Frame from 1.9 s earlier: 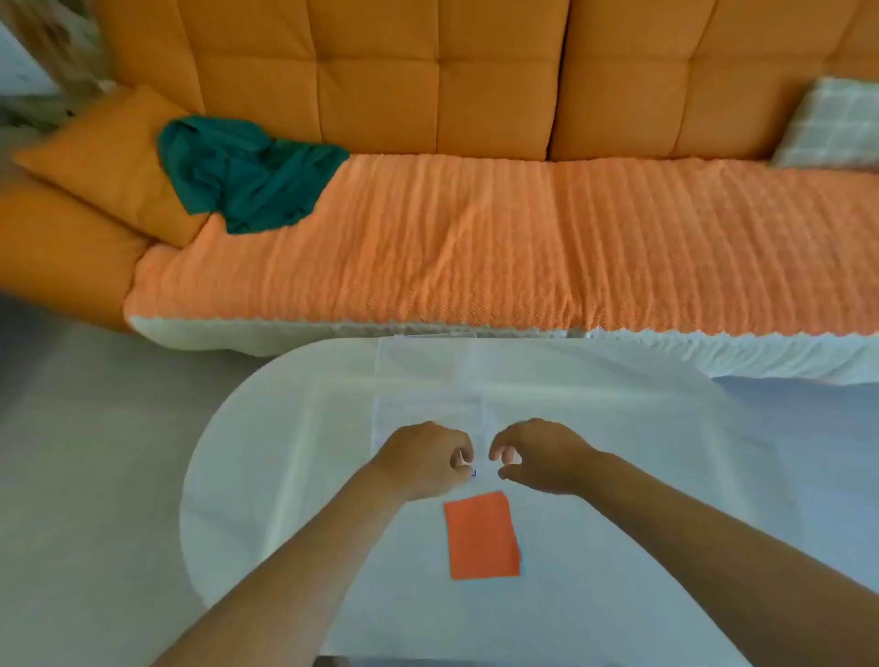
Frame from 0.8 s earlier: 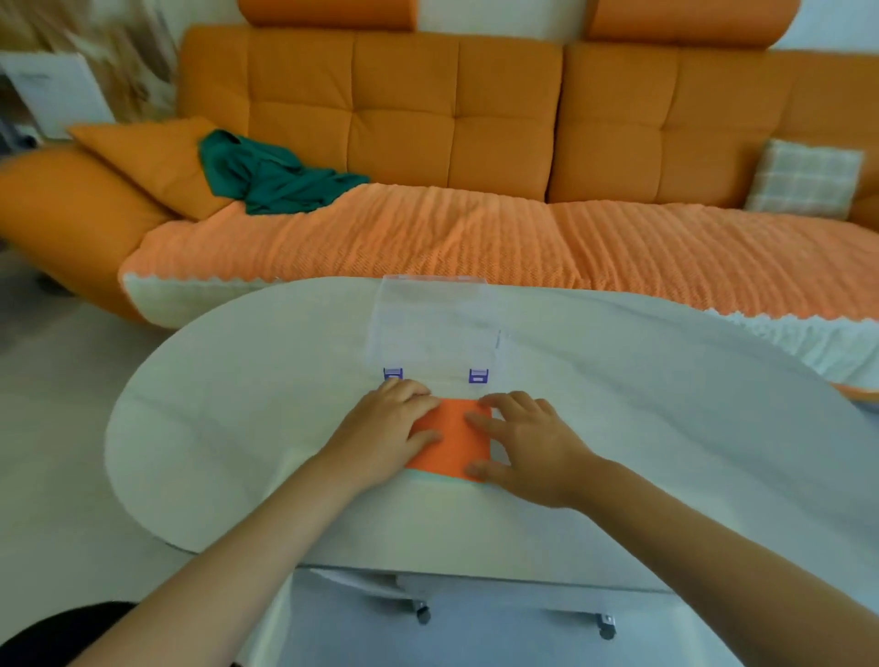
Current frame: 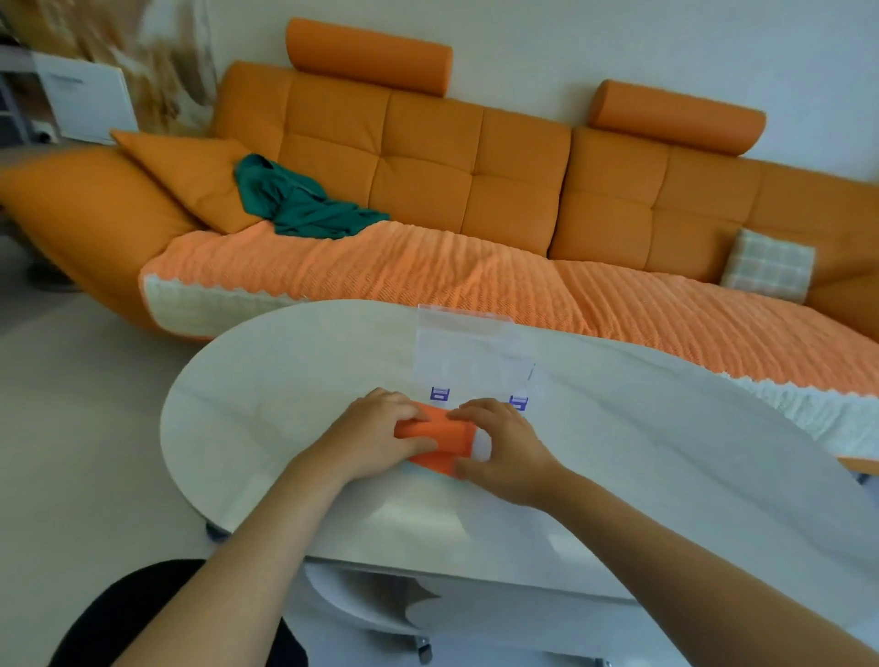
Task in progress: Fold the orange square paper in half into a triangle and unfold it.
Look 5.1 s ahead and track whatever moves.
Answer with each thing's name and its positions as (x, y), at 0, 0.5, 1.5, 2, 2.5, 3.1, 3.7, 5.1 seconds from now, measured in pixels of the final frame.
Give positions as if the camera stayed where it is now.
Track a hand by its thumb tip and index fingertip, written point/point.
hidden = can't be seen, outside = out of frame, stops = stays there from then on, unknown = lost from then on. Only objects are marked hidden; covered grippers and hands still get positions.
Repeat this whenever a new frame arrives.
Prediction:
orange square paper sheet: (439, 436) (496, 431) (573, 452) (572, 448) (564, 439) (559, 437) (560, 435) (557, 461)
orange square paper sheet: (437, 462) (467, 446) (440, 435) stops
left hand: (436, 441)/(434, 416) (490, 449)/(500, 423) (547, 477)/(544, 477) (543, 441)/(548, 445) (537, 428)/(547, 411) (538, 426)/(548, 407) (537, 417)/(547, 403) (551, 469)/(550, 466)
right hand: (446, 461)/(447, 416) (505, 434)/(507, 432) (585, 445)/(561, 436) (571, 420)/(561, 446) (563, 427)/(554, 424) (558, 422)/(534, 425) (558, 413)/(537, 414) (540, 437)/(537, 435)

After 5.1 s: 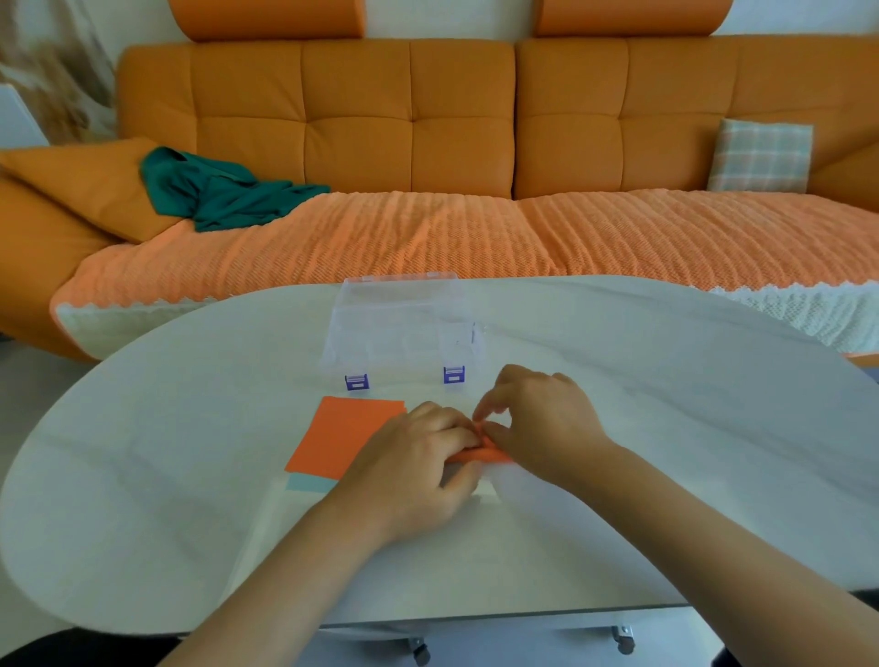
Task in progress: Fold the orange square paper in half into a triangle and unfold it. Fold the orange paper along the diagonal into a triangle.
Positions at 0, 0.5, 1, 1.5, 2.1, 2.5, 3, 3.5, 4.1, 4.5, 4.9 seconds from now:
orange square paper sheet: (483, 448) (494, 449) (500, 456) (479, 447) (492, 453) (486, 446) (482, 457) (478, 457) (480, 451) (494, 453) (484, 458)
left hand: (482, 458)/(488, 450) (480, 481)/(470, 472) (505, 496)/(498, 439) (515, 524)/(495, 473) (509, 512)/(508, 446) (509, 514)/(516, 453) (456, 504)/(441, 488) (408, 476)/(410, 460) (505, 521)/(497, 467) (507, 516)/(495, 481) (481, 476)/(488, 451)
right hand: (472, 416)/(473, 413) (491, 419)/(480, 422) (495, 423)/(484, 431) (489, 422)/(482, 424) (489, 420)/(484, 425) (529, 498)/(513, 492) (537, 501)/(514, 489) (538, 501)/(516, 490) (524, 495)/(503, 482) (561, 481)/(545, 476) (507, 482)/(499, 452)

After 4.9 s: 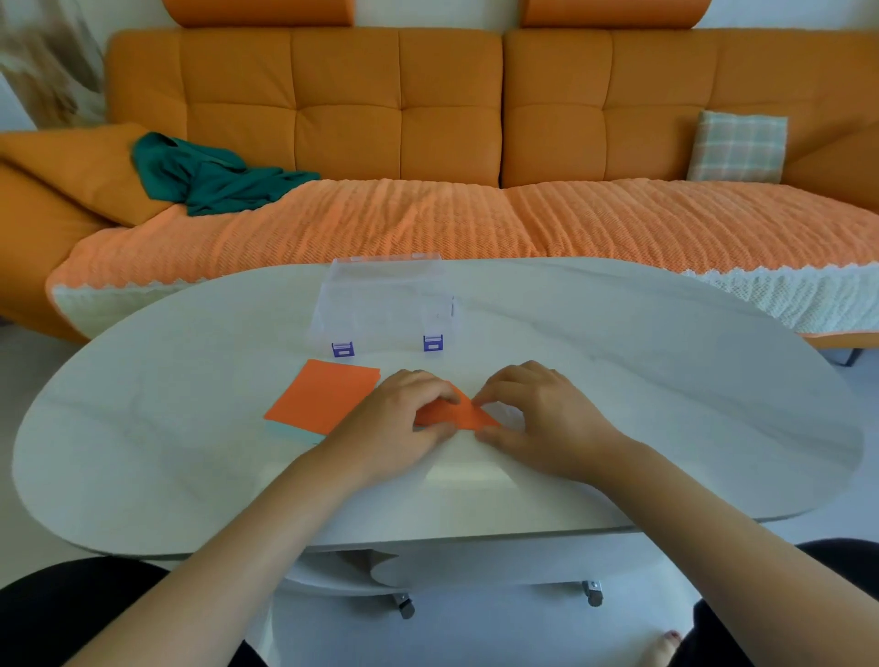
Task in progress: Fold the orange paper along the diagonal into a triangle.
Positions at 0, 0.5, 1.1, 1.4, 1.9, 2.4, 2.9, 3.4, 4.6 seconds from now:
orange square paper sheet: (456, 411) (454, 393) (441, 417) (420, 408) (436, 399) (428, 423) (414, 381) (422, 364) (444, 400)
left hand: (453, 427)/(460, 406) (437, 391)/(445, 389) (429, 390)/(435, 399) (403, 386)/(408, 398) (401, 387)/(408, 399) (426, 395)/(438, 388) (403, 373)/(426, 372) (416, 378)/(423, 364) (414, 385)/(421, 377)
right hand: (475, 430)/(470, 407) (476, 383)/(474, 395) (464, 386)/(464, 392) (485, 364)/(482, 370) (457, 365)/(455, 377) (450, 378)/(451, 389) (444, 408)/(431, 377) (444, 374)/(441, 379) (454, 382)/(450, 393)

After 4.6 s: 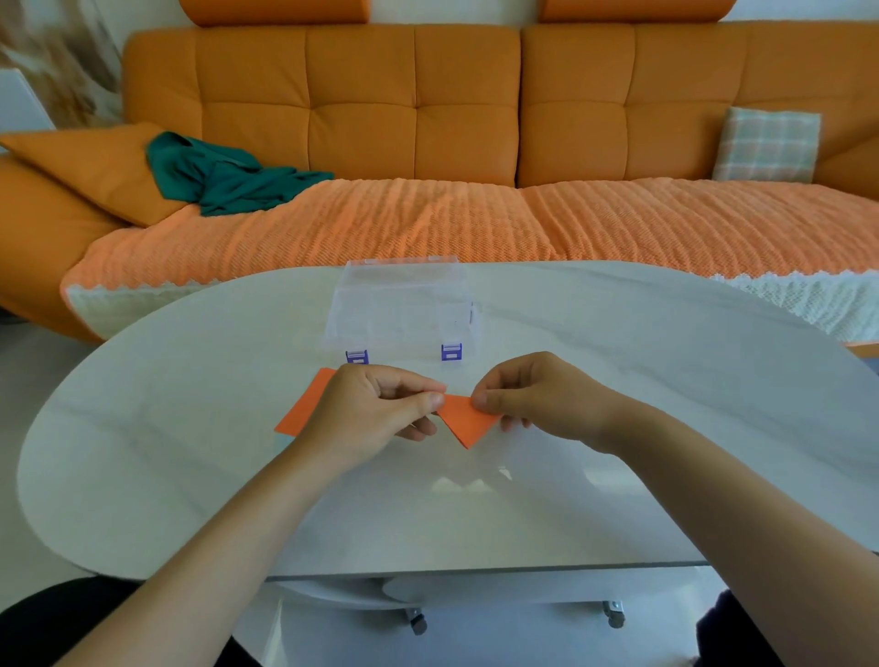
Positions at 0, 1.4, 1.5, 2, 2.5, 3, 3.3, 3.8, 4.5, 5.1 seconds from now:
orange square paper sheet: (466, 417) (479, 421) (479, 420) (483, 422) (475, 427) (468, 433) (478, 427) (473, 422) (461, 407) (460, 432)
left hand: (434, 399)/(441, 391) (478, 461)/(493, 432) (481, 465)/(492, 434) (488, 471)/(489, 435) (475, 478)/(483, 455) (480, 458)/(476, 423) (475, 440)/(471, 437) (468, 434)/(470, 421) (435, 393)/(447, 368) (453, 396)/(462, 407)
right hand: (476, 397)/(472, 409) (477, 424)/(481, 408) (478, 425)/(480, 412) (512, 396)/(493, 404) (484, 417)/(488, 405) (484, 415)/(486, 410) (475, 432)/(475, 416) (459, 423)/(471, 397) (477, 414)/(463, 389) (472, 392)/(467, 403)

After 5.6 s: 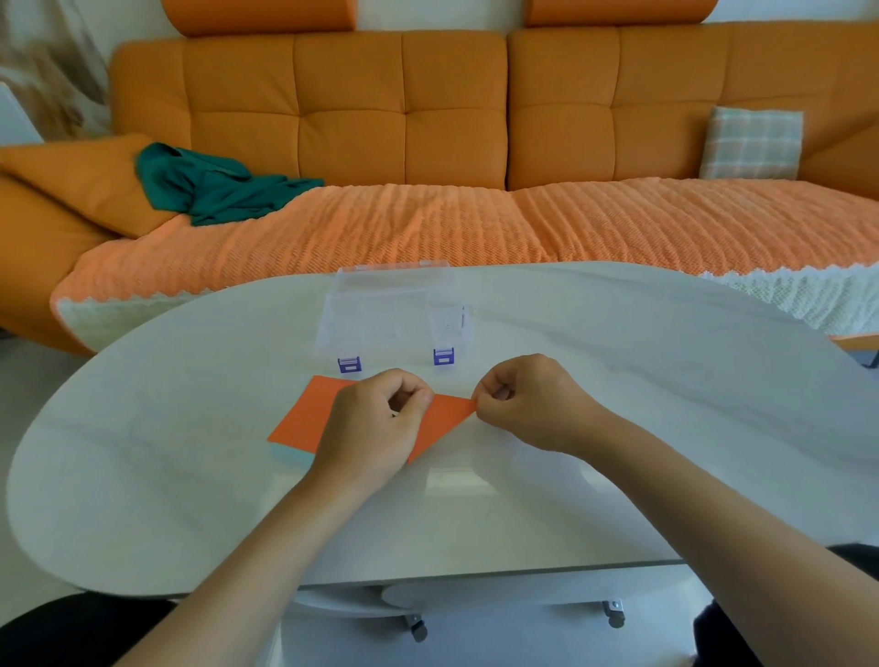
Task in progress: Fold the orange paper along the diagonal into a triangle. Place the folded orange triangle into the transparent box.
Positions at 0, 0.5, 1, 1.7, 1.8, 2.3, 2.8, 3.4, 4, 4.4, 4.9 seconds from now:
orange square paper sheet: (437, 418) (442, 424) (461, 402) (462, 408) (466, 391) (430, 358) (391, 297) (386, 317) (361, 322) stops
orange square paper sheet: (309, 414) (309, 414) (309, 414) (309, 414) (309, 414) (309, 414) (309, 414) (309, 414) (309, 414) (171, 413) (138, 388)
left hand: (423, 392)/(430, 406) (428, 397)/(435, 408) (403, 383)/(412, 395) (430, 403)/(443, 420) (419, 409)/(432, 427) (385, 347)/(392, 358) (318, 333)/(314, 318) (340, 336)/(313, 310) (313, 339)/(302, 313) (335, 440)/(316, 378) (310, 382)/(306, 365)
right hand: (484, 397)/(479, 411) (461, 388)/(456, 397) (481, 368)/(475, 384) (460, 372)/(456, 390) (474, 356)/(469, 375) (424, 339)/(423, 345) (377, 279)/(379, 277) (376, 297)/(375, 298) (351, 310)/(338, 314) (330, 424)/(341, 371) (349, 366)/(356, 376)

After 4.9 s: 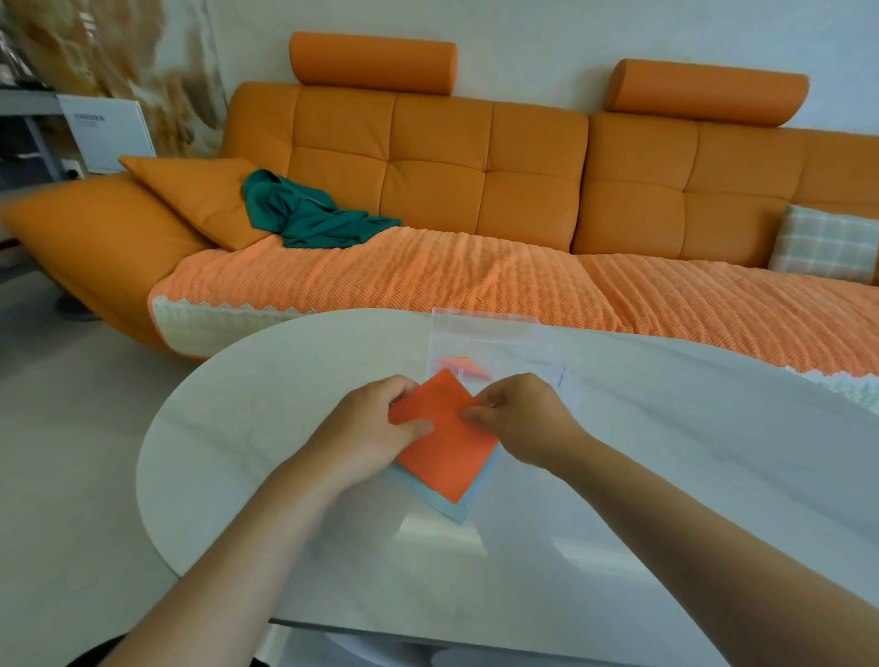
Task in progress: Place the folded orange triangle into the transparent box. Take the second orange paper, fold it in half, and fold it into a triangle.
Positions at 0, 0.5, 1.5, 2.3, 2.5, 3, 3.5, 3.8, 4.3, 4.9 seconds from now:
orange square paper sheet: (442, 430) (455, 429) (602, 442) (621, 459) (622, 463) (610, 457) (608, 462) (612, 465) (618, 475) (614, 494)
left hand: (431, 422)/(427, 405) (430, 403)/(424, 387) (533, 454)/(552, 443) (564, 453)/(572, 439) (565, 454)/(584, 445) (556, 443)/(561, 410) (557, 445)/(563, 417) (556, 447)/(564, 416) (567, 453)/(578, 432) (567, 484)/(576, 484)
right hand: (466, 412)/(471, 423) (472, 408)/(457, 417) (580, 451)/(580, 456) (582, 445)/(583, 446) (577, 443)/(587, 454) (586, 431)/(571, 417) (587, 444)/(564, 456) (584, 446)/(570, 450) (583, 444)/(565, 447) (569, 462)/(576, 490)

